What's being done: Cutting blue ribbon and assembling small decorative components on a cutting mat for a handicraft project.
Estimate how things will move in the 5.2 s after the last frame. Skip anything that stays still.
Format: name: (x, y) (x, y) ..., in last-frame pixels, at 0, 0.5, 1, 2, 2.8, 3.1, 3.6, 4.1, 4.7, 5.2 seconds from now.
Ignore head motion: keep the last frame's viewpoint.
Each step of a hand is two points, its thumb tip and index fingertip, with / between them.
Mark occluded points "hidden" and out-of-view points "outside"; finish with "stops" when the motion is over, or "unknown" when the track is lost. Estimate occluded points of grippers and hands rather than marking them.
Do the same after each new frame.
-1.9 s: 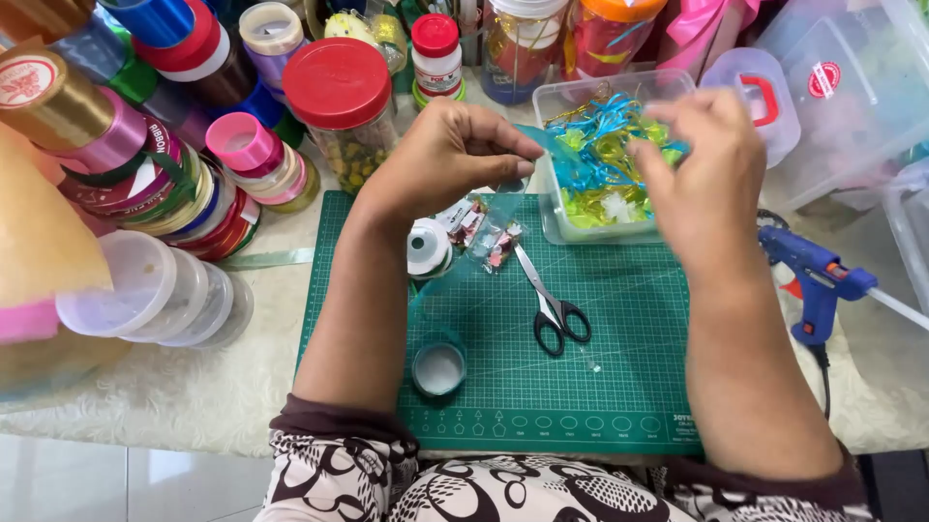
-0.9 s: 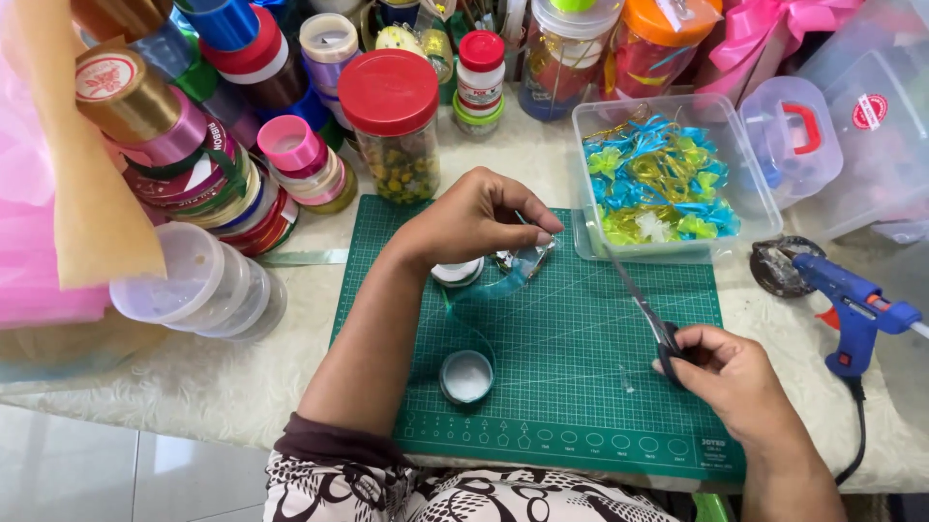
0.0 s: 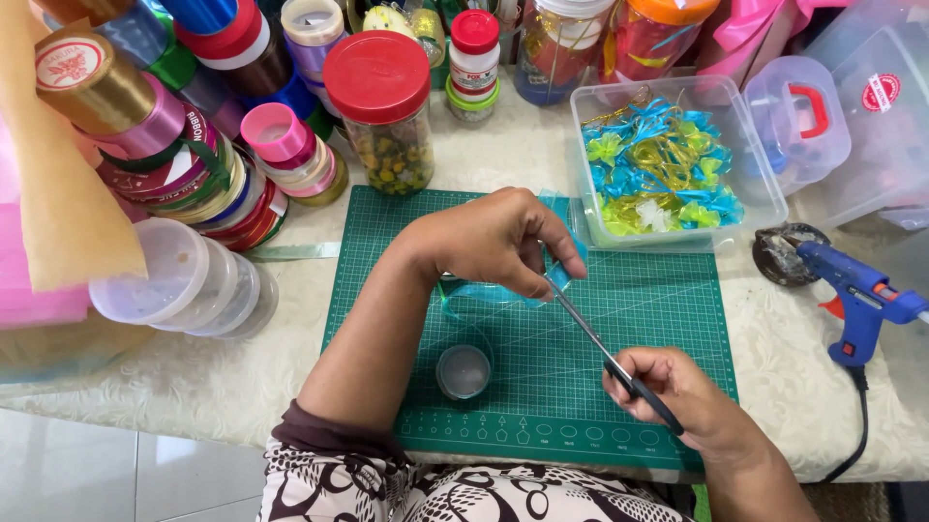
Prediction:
black-handled scissors: (611, 360) (614, 360) (613, 362) (639, 324) stops
bunch of sheer blue ribbon strips: (557, 276) (561, 281) (561, 284) (565, 271) (601, 247) (592, 259) (587, 268) (602, 256) (567, 264) (548, 333)
left hand: (548, 300)/(580, 278) (554, 306)/(586, 286) (554, 309)/(587, 289) (558, 298)/(591, 269) (603, 261)/(629, 182) (607, 262)/(631, 188) (605, 256)/(628, 177) (604, 262)/(650, 149) (567, 295)/(621, 318) (529, 292)/(579, 295)
right hand: (627, 404)/(629, 398) (629, 405)/(630, 399) (627, 403)/(636, 398) (640, 296)/(654, 263) (600, 270)/(602, 262) (595, 272)/(602, 264) (588, 274)/(594, 272) (620, 262)/(615, 254) (604, 237)/(597, 241) (564, 383)/(568, 370)

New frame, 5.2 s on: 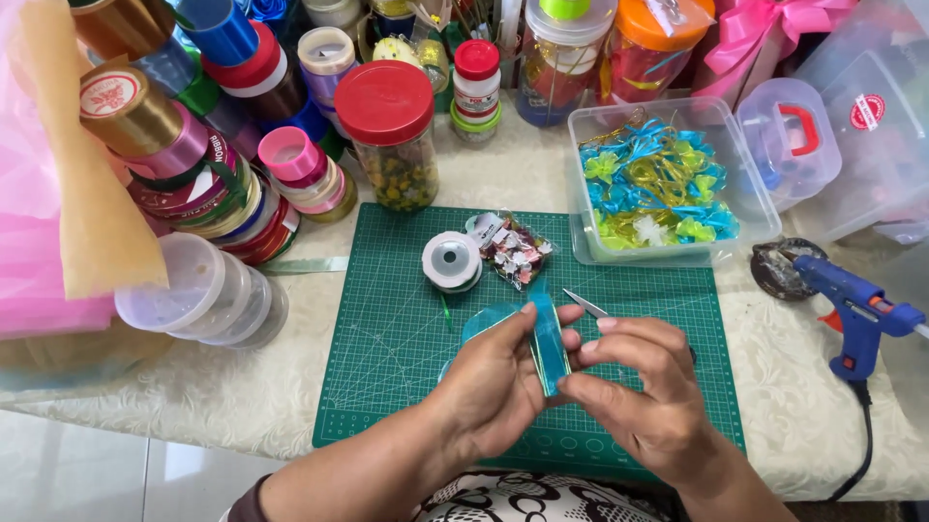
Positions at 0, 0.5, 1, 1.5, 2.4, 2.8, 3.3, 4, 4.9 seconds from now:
black-handled scissors: (598, 312) (598, 312) (598, 312) (642, 345) (672, 405) (615, 420) (605, 414) (606, 412) hidden
bunch of sheer blue ribbon strips: (549, 345) (530, 332) (541, 355) (524, 324) (501, 370) (501, 383) (500, 385) (500, 385) (421, 200)
roll of sheer blue ribbon: hidden (481, 388) hidden hidden (543, 327) stops
left hand: (530, 305)/(579, 309) (505, 251)/(552, 256) (528, 226)/(565, 226) (554, 280)/(594, 311) (551, 341)/(575, 386) (552, 356)/(571, 406) (549, 364)/(557, 417) (551, 362)/(575, 413) (406, 123)/(493, 154)
right hand: (564, 394)/(567, 380) (575, 450)/(569, 435) (572, 503)/(569, 488) (652, 373)/(653, 344) (682, 462)/(678, 443) (637, 459)/(610, 455) (625, 462)/(630, 454) (613, 453)/(638, 450) (594, 306)/(561, 296)

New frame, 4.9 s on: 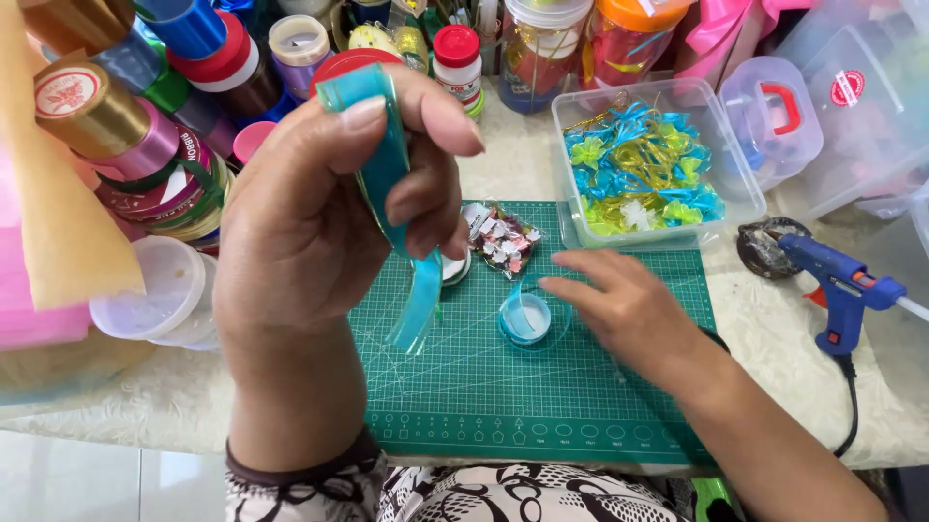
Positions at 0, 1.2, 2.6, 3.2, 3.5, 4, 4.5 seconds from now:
bunch of sheer blue ribbon strips: (392, 188) (537, 142) (563, 224) stops
left hand: (371, 109)/(465, 139) (563, 165)/(579, 95) (589, 174)/(612, 214) (601, 180)/(594, 245) (601, 182)/(595, 244) (596, 183)/(616, 225) (602, 210)/(620, 230)
right hand: (580, 292)/(547, 283) (572, 153)/(562, 165) (592, 156)/(588, 137) (600, 160)/(581, 153) (597, 164)/(576, 152) (601, 168)/(585, 143) (624, 147)/(626, 151)

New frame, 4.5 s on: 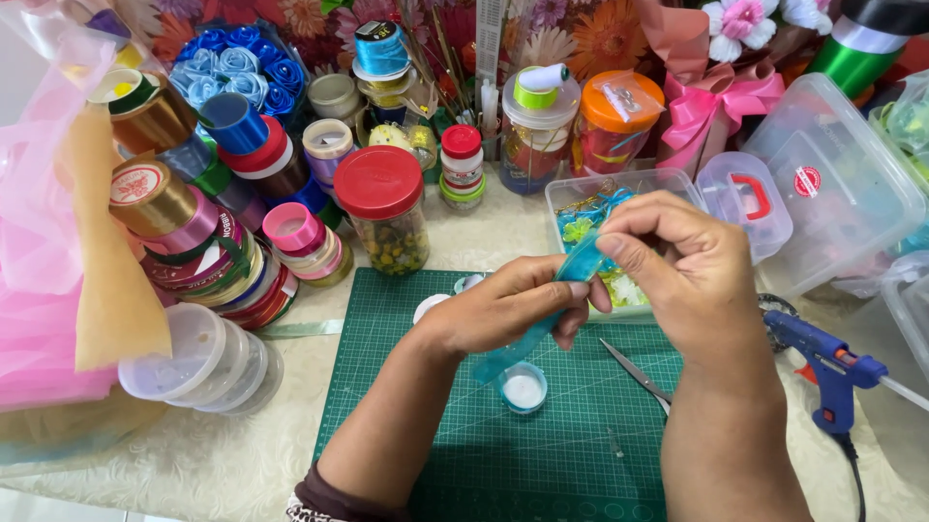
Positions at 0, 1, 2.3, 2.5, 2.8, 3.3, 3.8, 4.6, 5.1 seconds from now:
black-handled scissors: (655, 390) (655, 390) (655, 390) (664, 399) (667, 402) (644, 459) (597, 455) (599, 452) (629, 417)
bunch of sheer blue ribbon strips: (552, 307) (556, 357) (499, 405) (519, 411) (510, 407) (479, 405) (476, 411) (476, 411) (469, 405)
left hand: (584, 290)/(603, 308) (550, 328)/(581, 325) (556, 336)/(577, 378) (568, 378)/(584, 427) (563, 383)/(570, 429) (538, 372)/(546, 415) (545, 380)/(551, 421) (545, 383)/(549, 426) (536, 365)/(546, 405)
right hand: (602, 236)/(604, 240) (583, 422)/(582, 417) (628, 444)/(626, 412) (691, 430)/(702, 402) (695, 443)/(706, 422) (656, 520)/(647, 499) (600, 492)/(605, 493) (596, 485)/(622, 490) (640, 452)/(660, 461)

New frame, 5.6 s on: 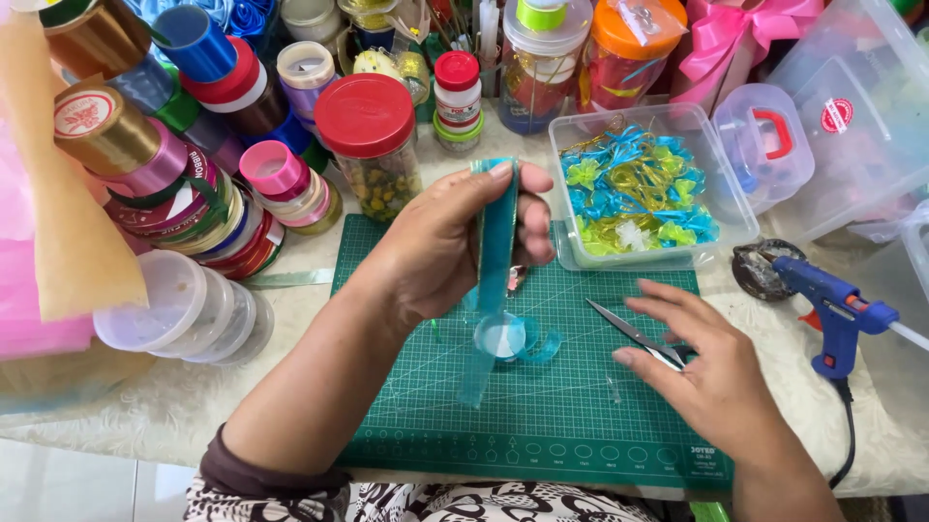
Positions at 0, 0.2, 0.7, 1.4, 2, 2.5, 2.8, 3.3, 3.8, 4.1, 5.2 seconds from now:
bunch of sheer blue ribbon strips: (495, 261) (544, 268) (591, 269) (587, 270) (578, 239) (538, 209) (572, 262) (560, 274) (571, 282) stops
spool of white thread: hidden hidden hidden hidden outside outside outside outside (619, 103) (596, 231) (548, 187)
left hand: (507, 169)/(546, 184) (541, 154)/(575, 157) (580, 237)/(579, 224) (563, 227)/(566, 197) (577, 196)/(585, 124) (495, 132)/(474, 66) (547, 248)/(570, 213) (532, 281)/(545, 227) (521, 269)/(531, 217) (569, 228)/(569, 202) (558, 202)/(556, 187)
right hand: (624, 354)/(627, 304) (557, 328)/(566, 241) (581, 272)/(583, 273) (606, 271)/(595, 273) (590, 175)/(573, 147) (564, 223)/(540, 225) (615, 21)/outside outside (656, 87)/(632, 101) (616, 195)/(600, 214) (567, 209)/(563, 219)

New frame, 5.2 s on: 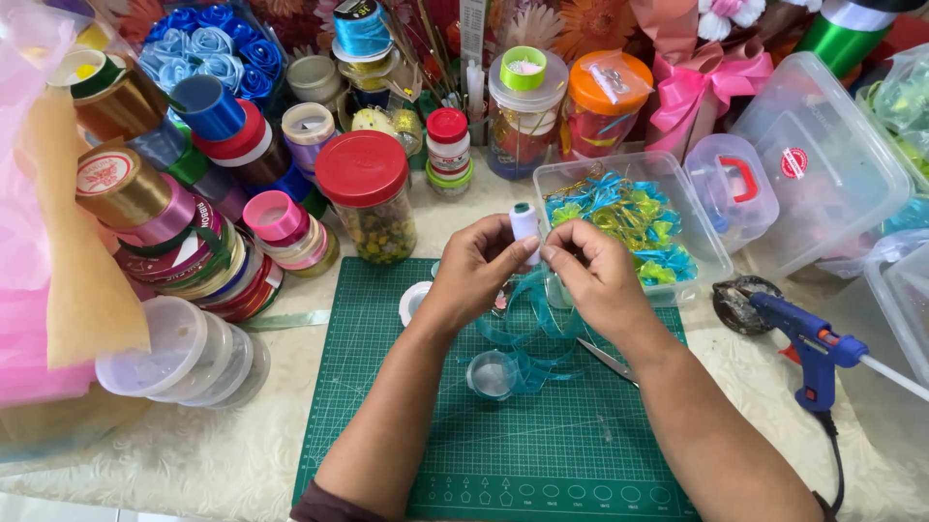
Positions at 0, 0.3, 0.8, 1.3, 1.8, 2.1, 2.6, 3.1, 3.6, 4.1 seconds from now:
spool of white thread: (525, 231) (513, 194) (488, 194) (472, 186) (482, 217) hidden hidden hidden hidden (485, 213)
sewing needle: hidden hidden (528, 220) (639, 151) (720, 129) (692, 143) (616, 197) (545, 247) hidden hidden
left hand: (539, 243)/(538, 228) (534, 212)/(529, 197) (510, 208)/(504, 180) (487, 194)/(477, 165) (475, 224)/(480, 204) (468, 212)/(488, 195) (548, 237)/(547, 223) (527, 239)/(514, 261) (495, 201)/(498, 221) (465, 188)/(462, 202)
right hand: (548, 249)/(544, 258) (540, 209)/(539, 217) (538, 222)/(538, 240) (630, 172)/(620, 173) (709, 153)/(712, 165) (689, 164)/(692, 174) (548, 241)/(553, 250) (551, 241)/(559, 250) (602, 224)/(598, 230) (704, 194)/(696, 199)

